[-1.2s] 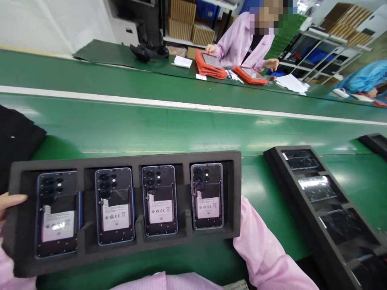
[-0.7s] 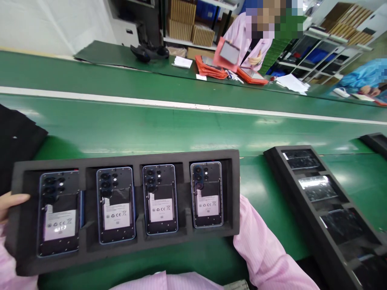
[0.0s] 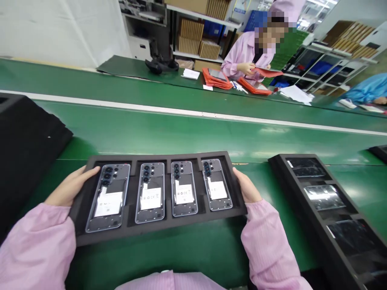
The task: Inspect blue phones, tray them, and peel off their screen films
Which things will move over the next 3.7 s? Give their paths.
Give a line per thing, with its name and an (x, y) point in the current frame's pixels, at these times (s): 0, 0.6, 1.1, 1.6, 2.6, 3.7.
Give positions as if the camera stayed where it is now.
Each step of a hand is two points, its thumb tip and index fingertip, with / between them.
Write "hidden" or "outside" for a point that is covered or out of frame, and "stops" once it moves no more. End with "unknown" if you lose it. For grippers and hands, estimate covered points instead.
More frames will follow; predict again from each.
black foam tray: (162, 196) (178, 199) stops
blue phone: (109, 197) (130, 198) (131, 198) (124, 197) (130, 195) (118, 194)
blue phone: (151, 192) (169, 192) stops
blue phone: (184, 188) (195, 196) (195, 196) (195, 196) (161, 195) (167, 198)
blue phone: (216, 184) (226, 183) (201, 188) (198, 185) (169, 187) (175, 191)
left hand: (101, 168)/(102, 166) (134, 173)/(135, 166) (136, 172)/(134, 167) (122, 167)/(124, 162) (127, 167)/(142, 161) (124, 162)/(132, 153)
right hand: (231, 167)/(223, 169) (220, 183)/(236, 170) (195, 187)/(211, 168) (188, 186)/(206, 166) (157, 186)/(177, 163) (160, 192)/(173, 160)

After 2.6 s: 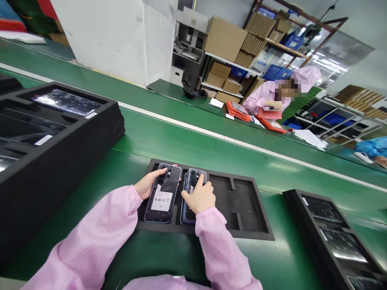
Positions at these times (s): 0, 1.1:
blue phone: (163, 193) (156, 189)
blue phone: (190, 200) (200, 202)
blue phone: (194, 195) (202, 199)
left hand: (168, 169)/(176, 167) (168, 164)/(171, 159)
right hand: (185, 191)/(203, 175) (194, 196)/(201, 172)

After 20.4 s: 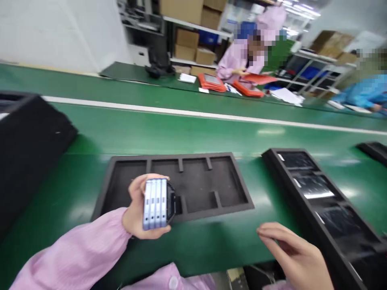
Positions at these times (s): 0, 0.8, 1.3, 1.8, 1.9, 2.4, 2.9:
right hand: (264, 239)/(260, 242) (174, 204)/(169, 214) (170, 205)/(156, 208) (167, 208)/(156, 211) (167, 209)/(157, 211) (170, 206)/(162, 212) (159, 242)/(159, 181)

